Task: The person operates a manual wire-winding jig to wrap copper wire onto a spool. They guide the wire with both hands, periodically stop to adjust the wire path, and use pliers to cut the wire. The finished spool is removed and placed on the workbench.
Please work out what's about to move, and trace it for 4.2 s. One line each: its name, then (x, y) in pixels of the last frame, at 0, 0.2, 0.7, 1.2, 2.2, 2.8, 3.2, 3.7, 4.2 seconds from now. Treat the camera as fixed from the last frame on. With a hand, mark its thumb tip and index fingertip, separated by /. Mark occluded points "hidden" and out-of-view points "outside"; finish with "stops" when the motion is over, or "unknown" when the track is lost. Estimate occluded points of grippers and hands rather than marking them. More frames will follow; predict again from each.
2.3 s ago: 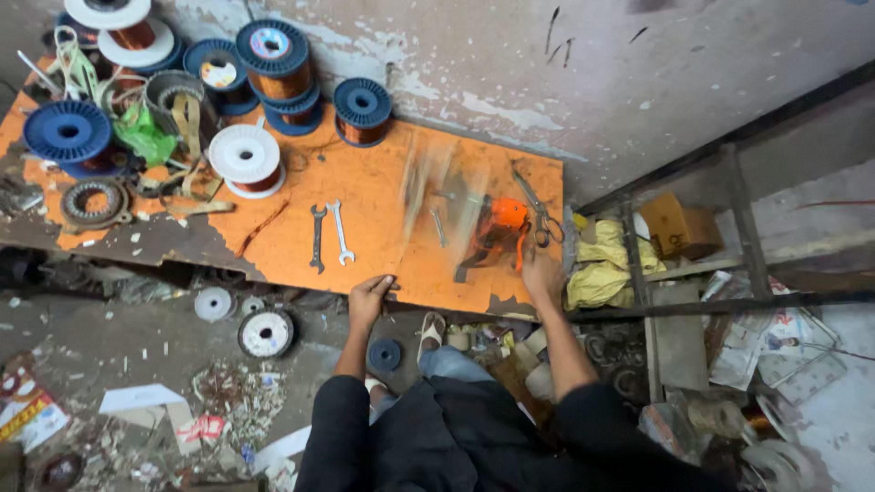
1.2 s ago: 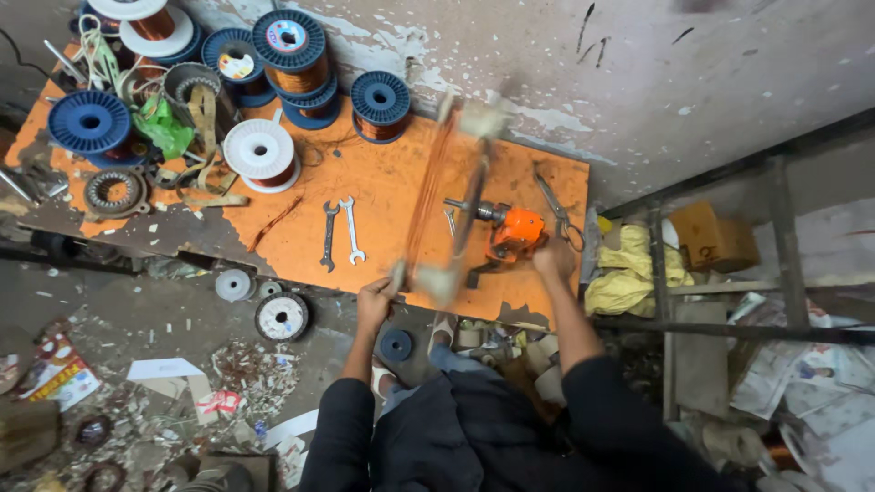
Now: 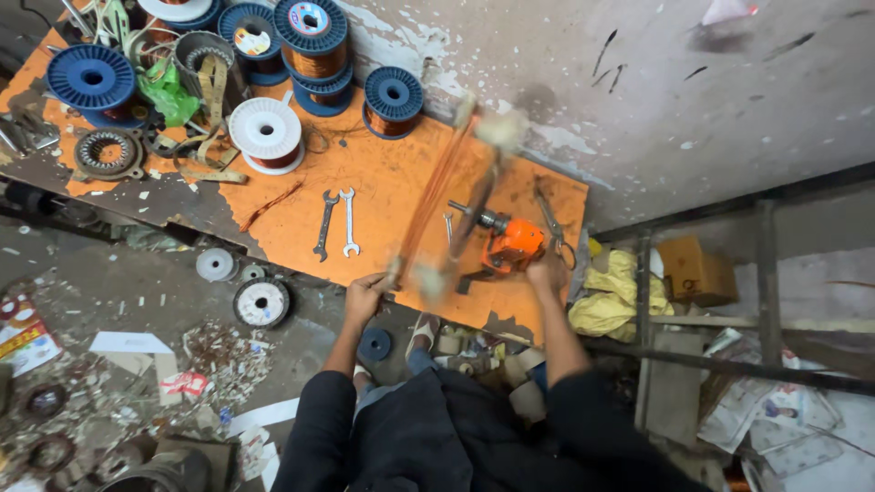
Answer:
orange hand-crank winding jig: (506, 235) (515, 231) (520, 242) (517, 232) (517, 229) (520, 236) (515, 246) (532, 233) (530, 238)
coil of copper wire: (432, 191) (438, 205) (452, 195) (434, 205) (436, 200) (443, 201) (435, 219) (460, 189) (458, 197)
right hand: (524, 251)/(532, 250) (543, 276)/(543, 284) (612, 198)/(612, 221) (518, 254)/(529, 253) (543, 209)/(551, 224) (578, 251)/(578, 269) (576, 194)/(581, 216) (548, 275)/(548, 298) (619, 197)/(610, 219)

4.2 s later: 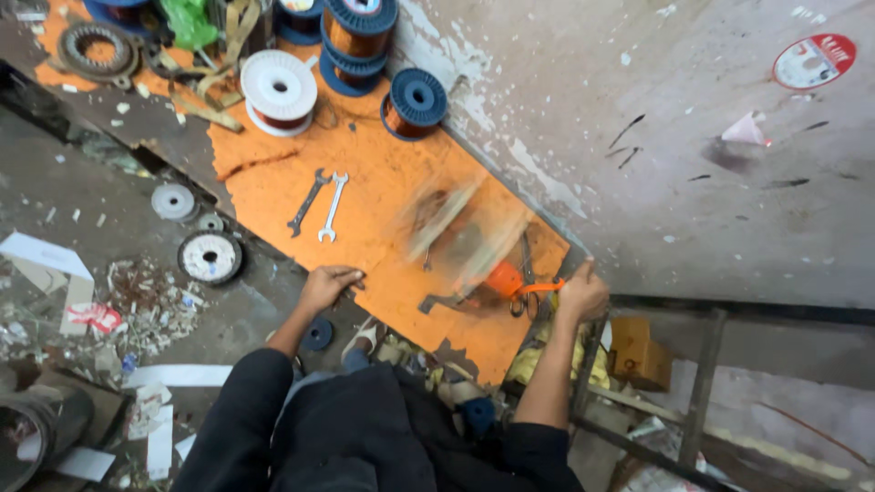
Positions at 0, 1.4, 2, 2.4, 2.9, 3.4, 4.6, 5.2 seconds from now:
orange hand-crank winding jig: (495, 273) (488, 259) (497, 251) (493, 256) (490, 251) (491, 249) (494, 249) (498, 250)
coil of copper wire: (437, 215) (425, 197) (430, 200) (423, 204) (422, 201) (425, 191) (420, 203) (438, 189)
left hand: (356, 274)/(360, 274) (359, 266)/(364, 266) (373, 265)/(376, 269) stops
right hand: (586, 257)/(572, 276) (555, 229)/(546, 245) (547, 281)/(547, 295) (584, 231)/(576, 246) (522, 267)/(518, 285) (589, 241)/(577, 258) (590, 228)/(574, 248) (516, 286)/(507, 305)

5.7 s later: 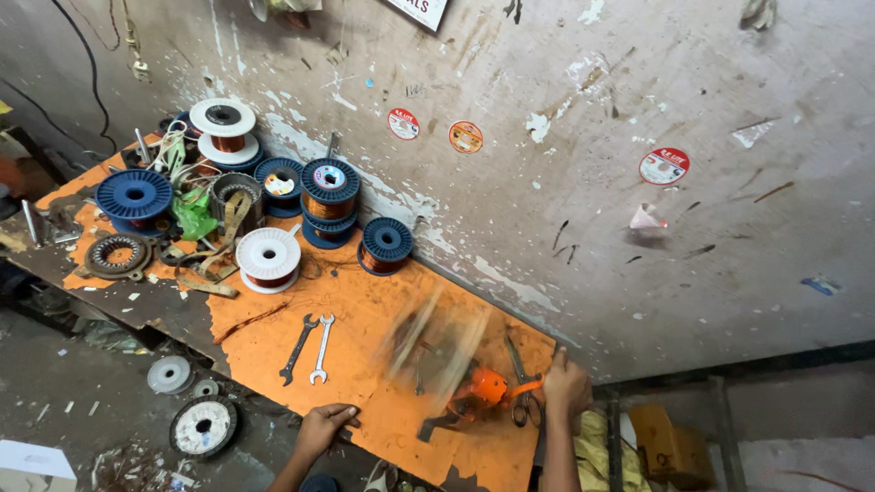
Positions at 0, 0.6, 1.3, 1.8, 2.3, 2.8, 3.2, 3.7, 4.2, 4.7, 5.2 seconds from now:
orange hand-crank winding jig: (479, 383) (478, 373) (487, 404) (492, 399) (485, 404) (483, 396) stops
coil of copper wire: (410, 335) (413, 330) (416, 365) (418, 360) (420, 353) (417, 348) (419, 355) (416, 347) stops
left hand: (353, 407)/(358, 410) (357, 408)/(363, 408) (350, 439)/(355, 440) (358, 427)/(362, 428) stops
right hand: (562, 349)/(558, 373) (500, 408)/(504, 421) (439, 321)/(443, 330) (509, 448)/(506, 466) (569, 369)/(569, 390) (501, 416)/(509, 425) (555, 415)/(562, 444) (522, 363)/(528, 380) (533, 438)/(533, 467) (546, 348)/(549, 371) (510, 437)/(504, 461)

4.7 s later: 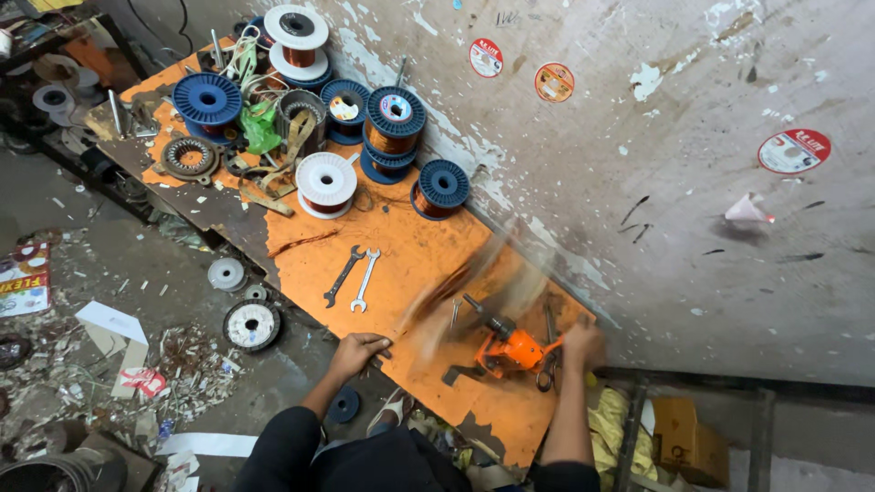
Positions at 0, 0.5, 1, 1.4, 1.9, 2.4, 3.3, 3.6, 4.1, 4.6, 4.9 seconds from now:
right hand: (584, 307)/(581, 330) (529, 385)/(518, 404) (605, 320)/(598, 336) (529, 338)/(527, 355) (588, 365)/(584, 389) (554, 314)/(557, 332) (608, 314)/(604, 334) (543, 329)/(553, 340) (572, 383)/(571, 407) (578, 306)/(579, 329) (524, 357)/(530, 366)

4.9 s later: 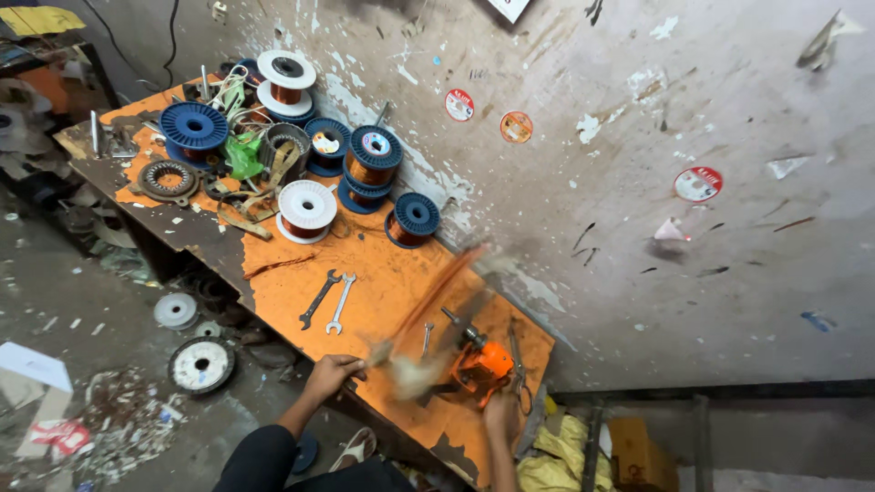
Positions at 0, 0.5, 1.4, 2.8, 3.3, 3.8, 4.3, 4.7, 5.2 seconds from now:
right hand: (490, 373)/(495, 384) (563, 368)/(558, 390) (523, 402)/(525, 427) (570, 351)/(568, 371) (503, 356)/(500, 369) (550, 388)/(546, 412) (522, 337)/(526, 350) (505, 407)/(500, 425) (573, 346)/(572, 369)

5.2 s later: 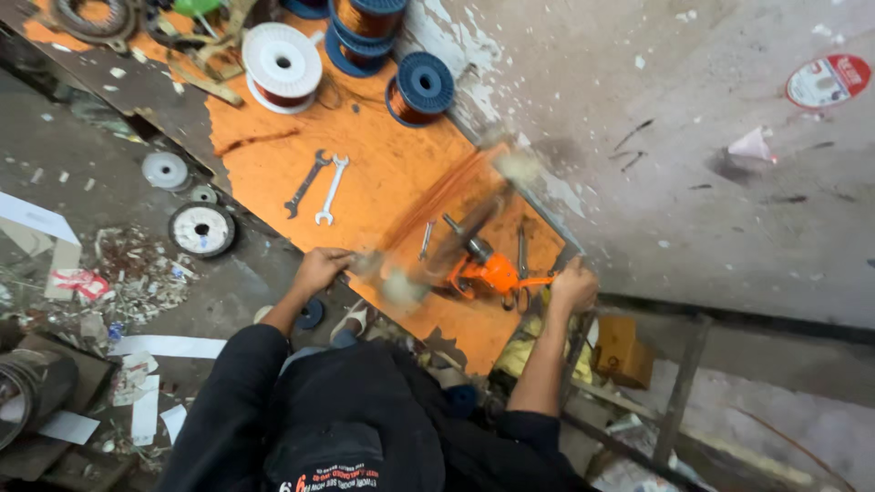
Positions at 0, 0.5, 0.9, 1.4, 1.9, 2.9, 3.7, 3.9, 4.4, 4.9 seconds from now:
coil of copper wire: (435, 200) (441, 181) (432, 193) (427, 211) (438, 205) (439, 204) (439, 197) (444, 194) (444, 192) (434, 206)
right hand: (581, 256)/(574, 277) (484, 270)/(480, 288) (543, 293)/(542, 317) (528, 245)/(532, 259) (497, 320)/(485, 330) (511, 275)/(502, 276) (535, 330)/(531, 332) (557, 311)/(551, 321) (564, 264)/(554, 273) (538, 256)/(533, 269)

